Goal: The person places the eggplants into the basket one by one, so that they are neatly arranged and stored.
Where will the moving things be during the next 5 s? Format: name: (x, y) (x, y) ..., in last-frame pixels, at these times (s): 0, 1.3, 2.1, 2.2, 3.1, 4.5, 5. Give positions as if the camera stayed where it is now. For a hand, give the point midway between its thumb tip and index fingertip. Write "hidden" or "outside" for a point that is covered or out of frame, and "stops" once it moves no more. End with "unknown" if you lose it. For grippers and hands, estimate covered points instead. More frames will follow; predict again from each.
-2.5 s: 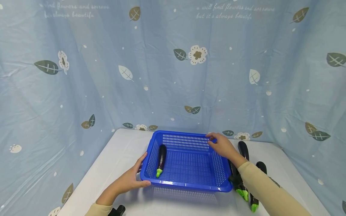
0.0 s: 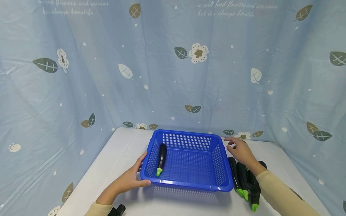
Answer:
right hand: (226, 144) (238, 152) (246, 156) (248, 157) (262, 162) (263, 168) (261, 169)

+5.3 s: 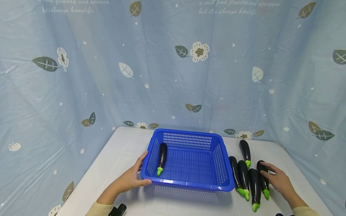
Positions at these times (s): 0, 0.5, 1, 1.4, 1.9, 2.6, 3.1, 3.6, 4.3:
dark purple eggplant with green stem: (263, 178) (263, 178) (264, 178) (264, 178) (265, 178) (265, 177) (265, 176) (264, 173) (261, 170)
right hand: (262, 169) (262, 168) (262, 168) (263, 169) (264, 168) (265, 167) (265, 165) (264, 163) (261, 160)

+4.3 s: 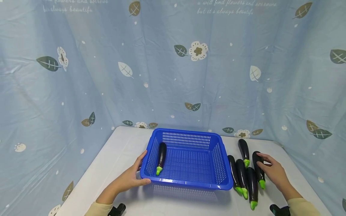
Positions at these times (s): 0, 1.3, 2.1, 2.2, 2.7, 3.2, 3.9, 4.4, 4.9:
dark purple eggplant with green stem: (259, 169) (255, 165) (253, 164) (253, 164) (251, 163) (248, 161) (246, 160) (243, 159) (241, 157)
right hand: (259, 159) (255, 155) (252, 154) (252, 154) (249, 153) (247, 151) (243, 150) (242, 149) (239, 147)

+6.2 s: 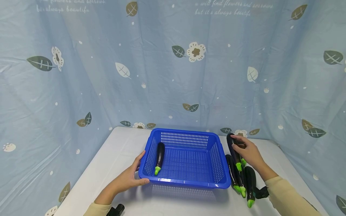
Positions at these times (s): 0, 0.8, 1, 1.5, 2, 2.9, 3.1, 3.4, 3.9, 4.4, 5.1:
dark purple eggplant with green stem: (234, 151) (230, 150) (229, 149) (225, 147) (222, 145) (217, 143) (216, 142) (214, 141) (210, 141) (205, 141) (200, 142)
right hand: (233, 141) (229, 140) (228, 139) (224, 137) (220, 136) (215, 134) (214, 133) (212, 132) (208, 132) (202, 132) (197, 134)

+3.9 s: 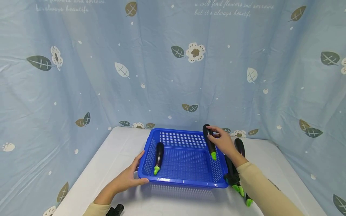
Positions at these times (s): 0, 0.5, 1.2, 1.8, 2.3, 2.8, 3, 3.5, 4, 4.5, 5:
dark purple eggplant with green stem: (209, 141) (204, 142) (199, 142) (194, 142) (191, 142) (187, 143) (186, 144) (182, 145) (180, 146) (178, 148) (176, 151)
right hand: (207, 132) (201, 133) (196, 134) (192, 134) (188, 134) (184, 135) (183, 135) (179, 136) (176, 138) (173, 141) (170, 144)

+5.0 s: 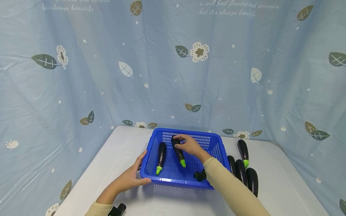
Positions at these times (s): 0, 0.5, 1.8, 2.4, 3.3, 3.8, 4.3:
dark purple eggplant with green stem: (178, 151) (176, 154) (171, 159) stops
right hand: (173, 144) (170, 147) (169, 152) (170, 151) (174, 148) (176, 147) (180, 145)

